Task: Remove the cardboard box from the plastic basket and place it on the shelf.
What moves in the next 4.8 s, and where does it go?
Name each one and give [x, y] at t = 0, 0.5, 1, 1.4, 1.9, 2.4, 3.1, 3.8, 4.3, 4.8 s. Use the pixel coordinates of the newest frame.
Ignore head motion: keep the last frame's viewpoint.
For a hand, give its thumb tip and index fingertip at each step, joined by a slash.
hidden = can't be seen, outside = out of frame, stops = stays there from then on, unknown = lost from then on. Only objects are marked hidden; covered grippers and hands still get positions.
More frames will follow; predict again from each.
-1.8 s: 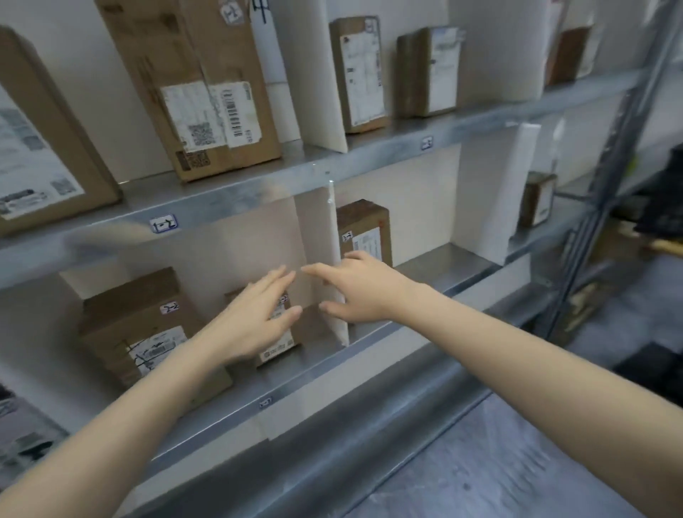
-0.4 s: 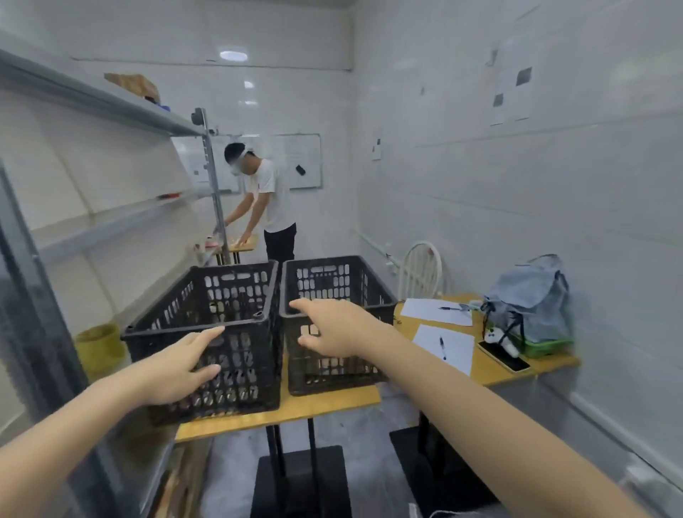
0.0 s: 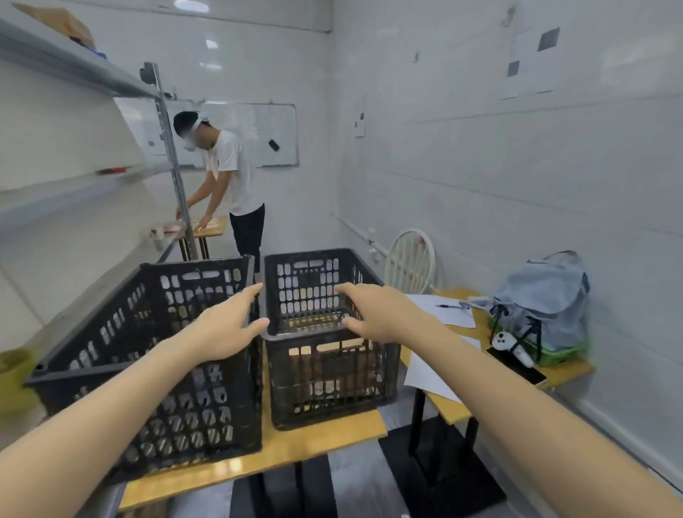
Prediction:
flat cardboard box with handwritten mark: [326, 374] [326, 374] [326, 374] [327, 374] [330, 340] [330, 333] [330, 333] [331, 325] [331, 316] [332, 306]
left hand: [269, 317]/[261, 278] [313, 279]/[302, 258] [319, 314]/[311, 307] [315, 321]/[299, 328] [305, 290]/[292, 293] [300, 288]/[284, 292] [305, 287]/[285, 297] [306, 288]/[285, 298] [309, 287]/[279, 286] [306, 280]/[283, 286]
right hand: [341, 314]/[334, 280] [340, 286]/[337, 265] [346, 328]/[348, 310] [346, 331]/[354, 326] [343, 310]/[356, 297] [339, 302]/[356, 285] [344, 290]/[363, 278] [345, 288]/[363, 276] [340, 292]/[362, 273] [340, 291]/[367, 265]

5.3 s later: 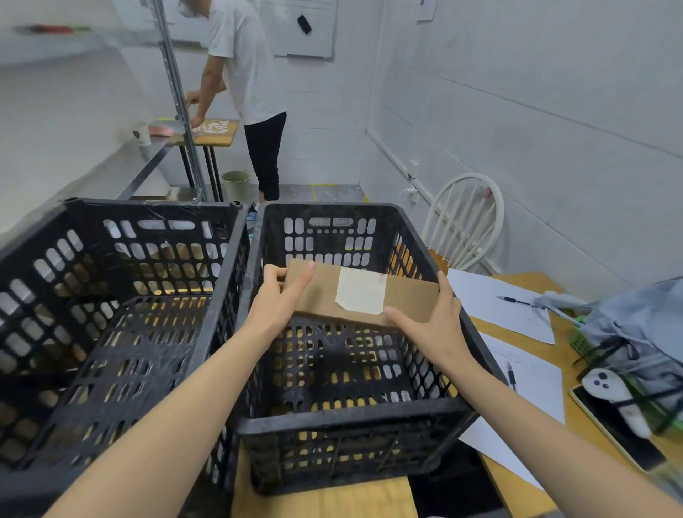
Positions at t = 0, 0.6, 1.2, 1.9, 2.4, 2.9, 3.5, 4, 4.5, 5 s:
flat cardboard box with handwritten mark: [361, 295] [357, 306] [360, 293] [355, 290] [349, 294] [358, 284] [357, 315] [358, 319] [359, 306] [354, 311]
left hand: [312, 265]/[293, 274] [312, 266]/[293, 278] [311, 264]/[286, 268] [302, 268]/[278, 259] [309, 272]/[276, 272] [315, 278]/[294, 296] [344, 331]/[317, 291] [339, 336]/[319, 286] [348, 333]/[324, 271] [362, 361]/[330, 267]
right hand: [386, 310]/[440, 268] [384, 305]/[438, 267] [380, 310]/[432, 255] [375, 300]/[440, 249] [368, 297]/[433, 246] [366, 273]/[421, 218] [377, 284]/[435, 239] [378, 295]/[414, 242] [363, 297]/[417, 244] [355, 305]/[411, 242]

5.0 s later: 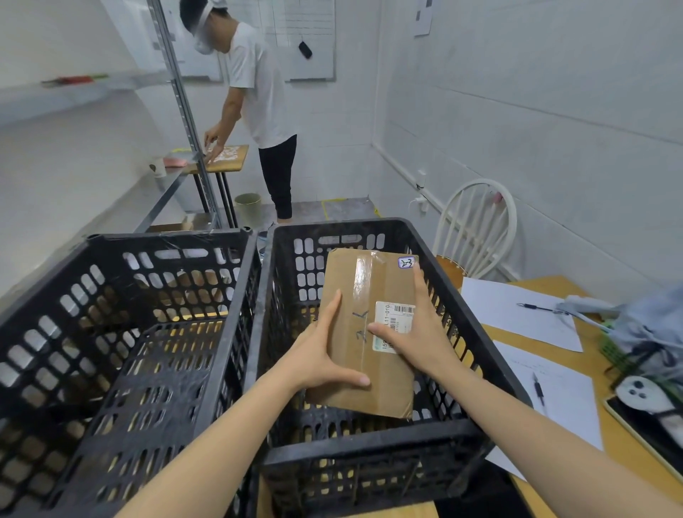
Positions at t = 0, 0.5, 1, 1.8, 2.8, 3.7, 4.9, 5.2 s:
flat cardboard box with handwritten mark: [366, 331] [361, 327] [356, 329] [352, 322] [340, 250] outside hidden hidden
left hand: [376, 383]/[339, 288] [368, 371]/[337, 282] [362, 369]/[330, 285] [366, 359]/[331, 281] [355, 292]/[302, 213] outside unknown
right hand: [367, 324]/[419, 258] [366, 322]/[413, 260] [364, 332]/[406, 266] [359, 338]/[395, 271] [377, 257]/[397, 189] [60, 363]/[39, 281] unknown

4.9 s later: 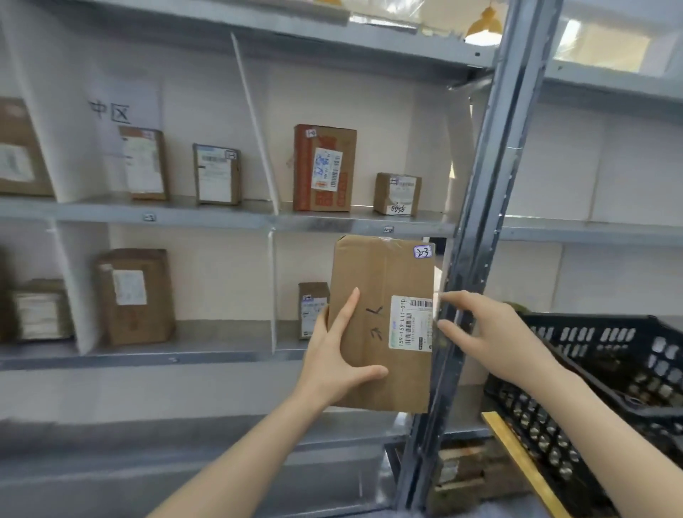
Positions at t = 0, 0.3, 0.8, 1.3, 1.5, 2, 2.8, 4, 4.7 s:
flat cardboard box with handwritten mark: [381, 324] [288, 332] [99, 314] [128, 320] [153, 313] [188, 290] [215, 279] [214, 282] [179, 274]
left hand: [392, 370]/[358, 285] [307, 380]/[264, 293] [137, 365]/[93, 281] [142, 366]/[115, 296] [165, 352]/[142, 293] [197, 321]/[176, 275] [204, 320]/[198, 273] [202, 317]/[192, 276] [81, 279]/[84, 257]
right hand: [439, 321]/[437, 288] [358, 338]/[357, 305] [187, 326]/[196, 291] [176, 334]/[190, 296] [196, 326]/[206, 293] [215, 308]/[225, 278] [234, 309]/[241, 280] [236, 307]/[240, 286] [113, 274]/[111, 252]

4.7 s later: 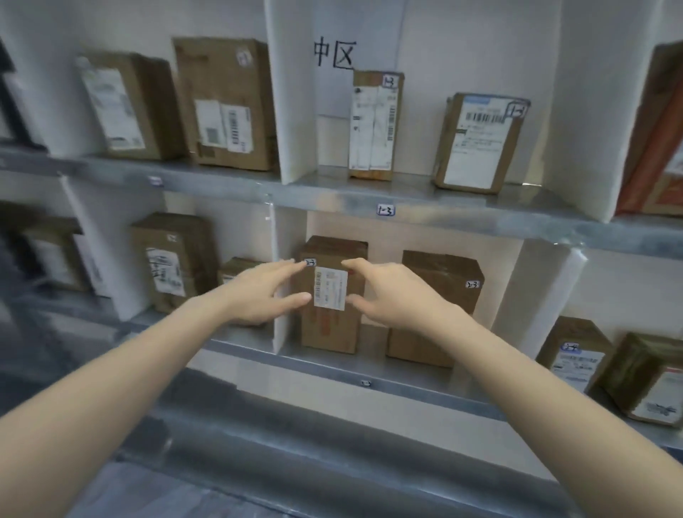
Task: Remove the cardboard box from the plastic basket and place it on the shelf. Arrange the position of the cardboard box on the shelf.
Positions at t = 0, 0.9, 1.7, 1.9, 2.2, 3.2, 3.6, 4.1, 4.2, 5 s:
small cardboard box with blue-topped white label: hidden outside outside outside outside [9, 108] [5, 106] outside stops
dark green box with beige label: [15, 96] [15, 96] [15, 96] [15, 96] [15, 96] [15, 96] [15, 96] [4, 86] [9, 88] [22, 87]
left hand: [309, 295]/[305, 258] outside outside outside outside outside outside outside outside [9, 98]/outside
right hand: [348, 295]/[342, 258] outside outside outside outside outside outside outside [0, 123]/[2, 70] [24, 135]/[36, 90]

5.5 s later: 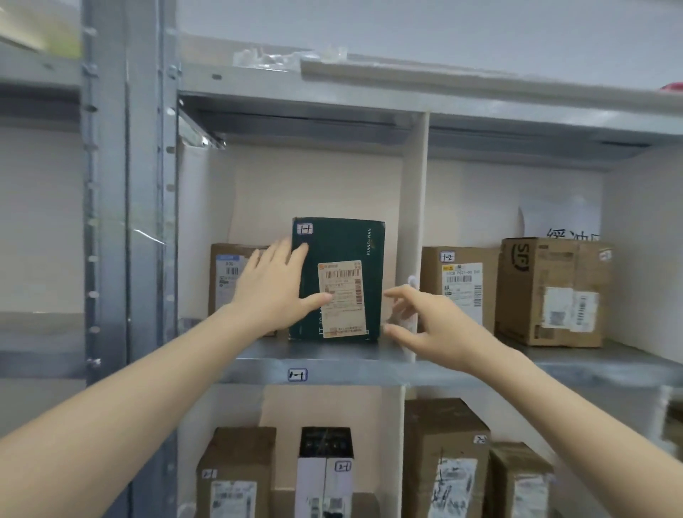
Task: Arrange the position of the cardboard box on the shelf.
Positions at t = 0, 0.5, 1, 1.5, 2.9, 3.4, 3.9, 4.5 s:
large taped cardboard box with QR label: [555, 292] [555, 292] [555, 292] [555, 292] [555, 292] [562, 290] [565, 291] [575, 292]
left hand: [333, 290]/[305, 236] [424, 341]/[386, 284] [524, 360]/[476, 287] [479, 336]/[427, 286] [569, 330]/[530, 300] [581, 329]/[540, 287] [572, 329]/[514, 290] outside/[614, 324]
right hand: [381, 325]/[380, 289] [507, 378]/[500, 326] [578, 362]/[552, 302] [515, 350]/[492, 294] [639, 352]/[632, 296] [607, 338]/[597, 284] [613, 335]/[597, 293] outside

